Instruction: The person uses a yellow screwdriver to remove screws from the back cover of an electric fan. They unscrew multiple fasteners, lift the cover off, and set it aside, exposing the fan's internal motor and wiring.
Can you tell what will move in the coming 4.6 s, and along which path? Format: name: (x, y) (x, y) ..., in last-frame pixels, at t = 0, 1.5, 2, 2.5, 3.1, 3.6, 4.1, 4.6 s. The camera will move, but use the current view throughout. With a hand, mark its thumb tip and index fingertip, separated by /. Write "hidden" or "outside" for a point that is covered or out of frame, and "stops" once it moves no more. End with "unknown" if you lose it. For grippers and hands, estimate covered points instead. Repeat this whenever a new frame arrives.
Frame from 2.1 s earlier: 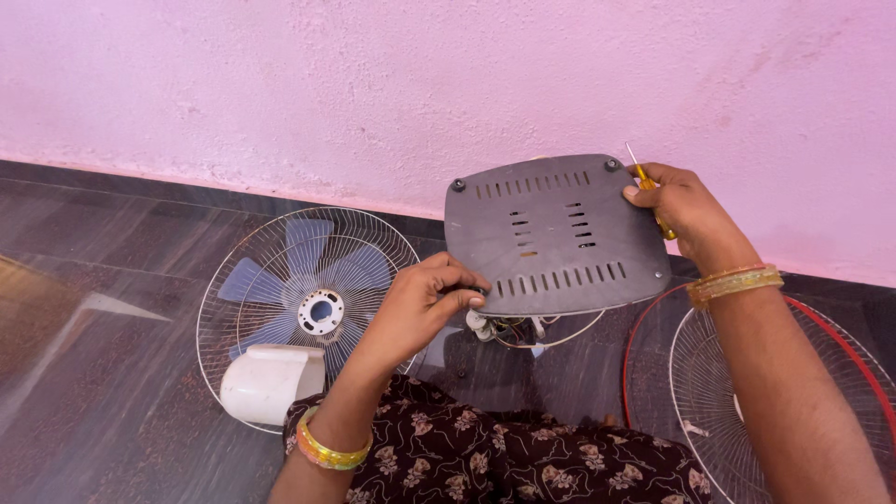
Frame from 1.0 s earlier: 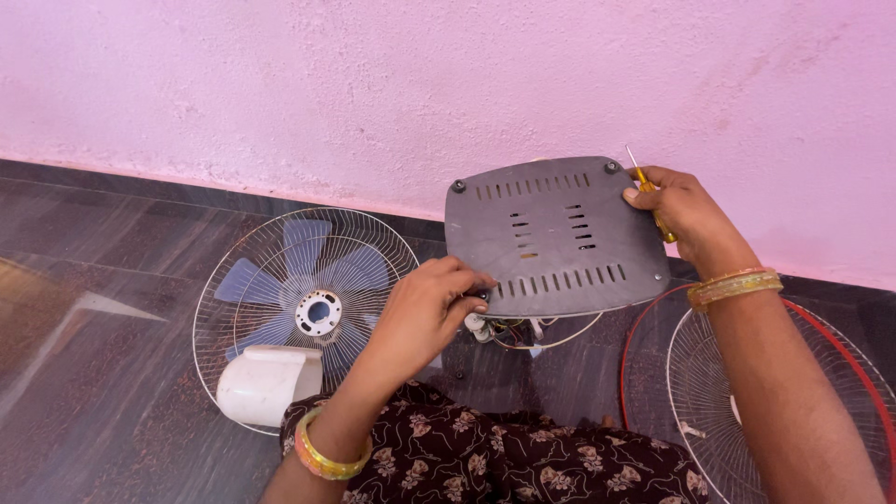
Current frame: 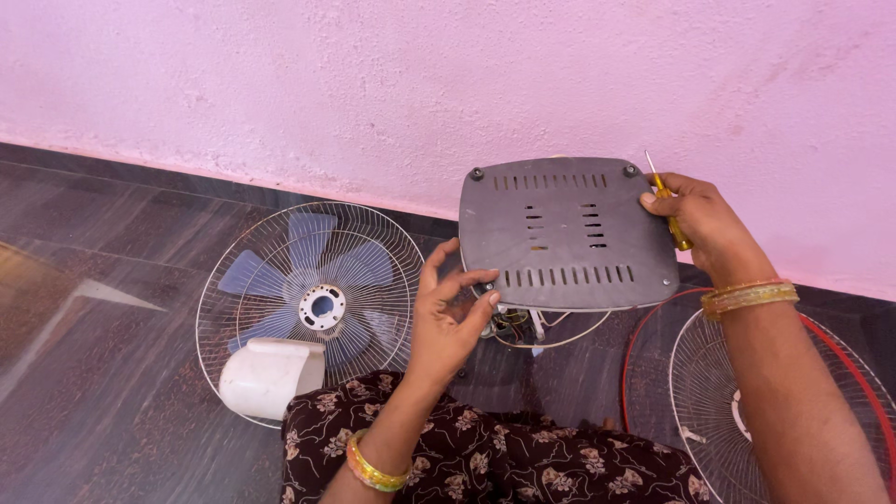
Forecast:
yellow screwdriver: (668, 202) (560, 249) (559, 244) (560, 242) (555, 244) (545, 263) (555, 246) (547, 251)
screw with black rubber foot: (487, 287) (495, 280) (500, 282) stops
left hand: (498, 296)/(496, 278) (509, 291)/(508, 266) (512, 290)/(512, 266) (512, 291)/(512, 266) (512, 291)/(512, 266) (517, 293)/(517, 267) stops
right hand: (643, 198)/(635, 186) (564, 256)/(543, 254) (552, 273)/(537, 259) (546, 275)/(535, 263) (534, 278)/(537, 271) (572, 273)/(562, 246) (581, 244)/(560, 223) (559, 248)/(550, 238)

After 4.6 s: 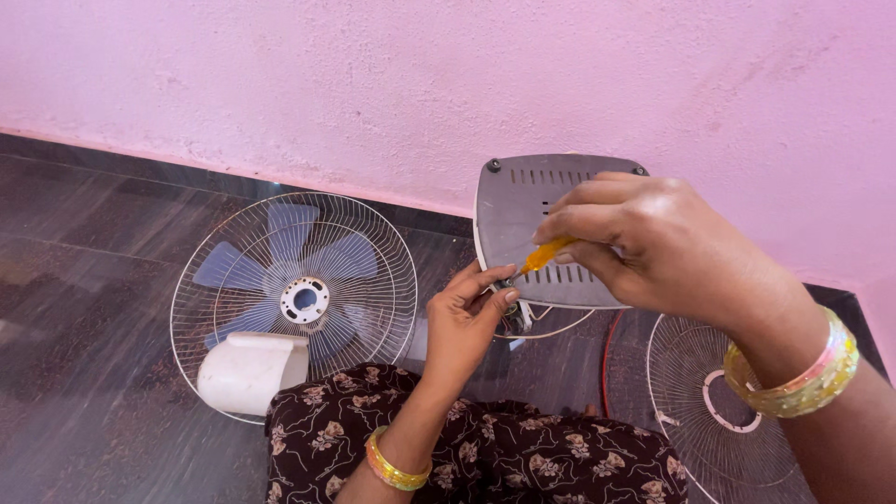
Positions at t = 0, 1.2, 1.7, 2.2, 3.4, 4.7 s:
yellow screwdriver: (547, 252) (561, 253) (566, 264) (570, 265) (578, 263) (572, 270)
fan base with grey vented cover: (570, 227) (579, 238) (582, 239) (587, 242) (589, 243) (594, 248)
screw with black rubber foot: (501, 283) (515, 288) (518, 289) (522, 292) stops
left hand: (513, 293)/(513, 267) (524, 301)/(522, 274) (526, 300)/(524, 276) (529, 306)/(529, 278) (531, 305)/(529, 280) (535, 308)/(535, 284)
right hand: (560, 249)/(550, 239) (551, 258)/(588, 236) (574, 269)/(586, 252) (572, 258)/(600, 236) (602, 265)/(611, 235) (578, 263)/(624, 262)

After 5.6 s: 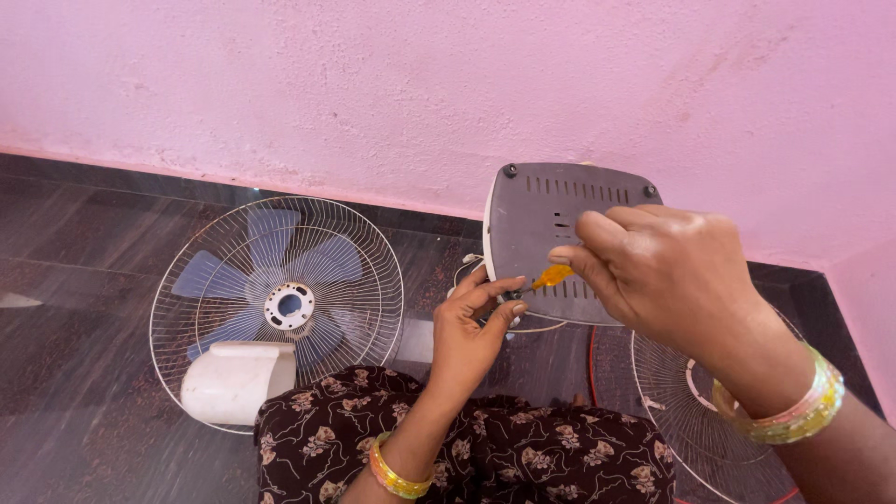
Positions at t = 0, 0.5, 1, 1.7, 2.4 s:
right hand: (565, 252)/(605, 254) (580, 263)/(596, 245) (560, 266)/(557, 231) (558, 272)/(596, 262) (562, 293)/(599, 281)

